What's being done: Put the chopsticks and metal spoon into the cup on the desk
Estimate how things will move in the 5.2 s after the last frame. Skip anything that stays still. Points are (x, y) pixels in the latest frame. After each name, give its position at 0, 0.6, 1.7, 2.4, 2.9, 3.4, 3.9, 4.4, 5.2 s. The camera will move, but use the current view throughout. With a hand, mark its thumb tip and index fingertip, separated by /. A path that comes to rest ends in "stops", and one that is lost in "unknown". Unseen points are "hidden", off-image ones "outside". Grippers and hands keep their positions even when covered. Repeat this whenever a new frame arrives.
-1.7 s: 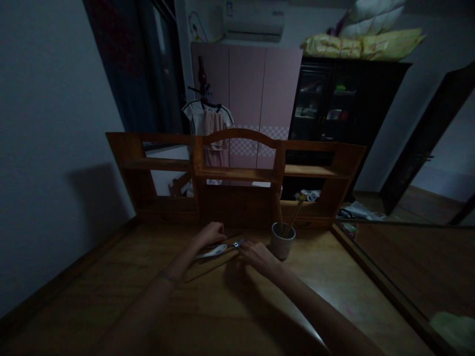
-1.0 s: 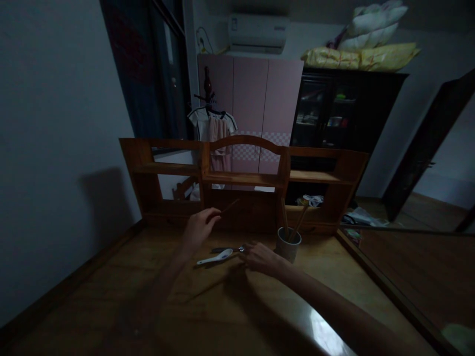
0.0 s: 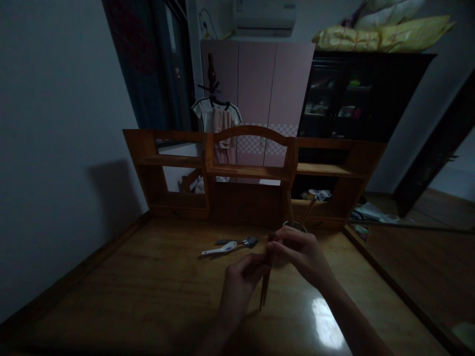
wooden chopstick: (263, 280) (268, 282) (320, 219) (307, 224) (311, 226) (311, 226) (311, 226) (311, 226) hidden
wooden chopstick: (266, 280) (271, 283) (320, 221) (308, 226) (311, 228) (311, 228) (311, 228) (311, 228) hidden
metal spoon: (239, 245) (239, 245) (239, 245) (239, 245) (239, 245) (239, 245) (244, 242) (286, 196) hidden
metal spoon: (235, 242) (235, 242) (235, 242) (235, 242) (235, 242) (238, 241) (240, 239) (273, 198) hidden
left hand: (269, 267)/(269, 259) (273, 285)/(276, 274) (239, 299)/(241, 299) (236, 302)/(237, 296) (239, 290)/(242, 292) (251, 249)/(252, 237) (255, 236)/(256, 231) (270, 172)/(267, 171) (289, 202)/(292, 200)
right hand: (272, 247)/(272, 247) (276, 264)/(276, 263) (348, 205)/(349, 211) (317, 214)/(319, 220) (314, 221)/(315, 220) unknown

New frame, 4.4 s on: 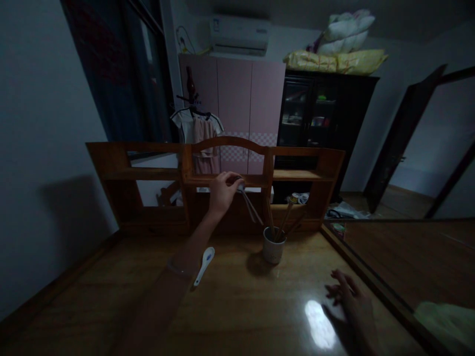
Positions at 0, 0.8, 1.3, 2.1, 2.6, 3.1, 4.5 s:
metal spoon: (251, 205) hidden hidden (264, 281) (282, 224) (275, 232) hidden
metal spoon: (248, 206) hidden hidden (267, 281) (213, 270) (203, 280) (224, 266)
left hand: (244, 181)/(241, 180) (265, 209)/(268, 206) (264, 205)/(266, 202) (261, 232)/(262, 226) (211, 239)/(210, 238) (187, 264)/(185, 260) (216, 256)/(217, 249)
right hand: (331, 294)/(335, 274) (341, 280)/(333, 278) (313, 255)/(316, 249) (259, 237)/(258, 241) (294, 203)/(292, 201) (272, 214)/(269, 213) (238, 280)/(232, 252)

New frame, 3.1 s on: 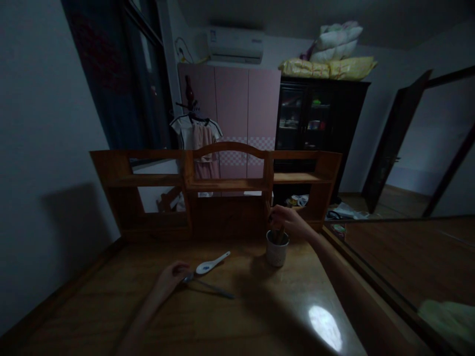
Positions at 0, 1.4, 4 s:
metal spoon: (207, 286) (229, 269) (276, 241)
left hand: (191, 269)/(189, 266) (221, 260)/(221, 253) unknown
right hand: (274, 217)/(271, 216) (243, 283)/(236, 255) (280, 246)/(278, 235)

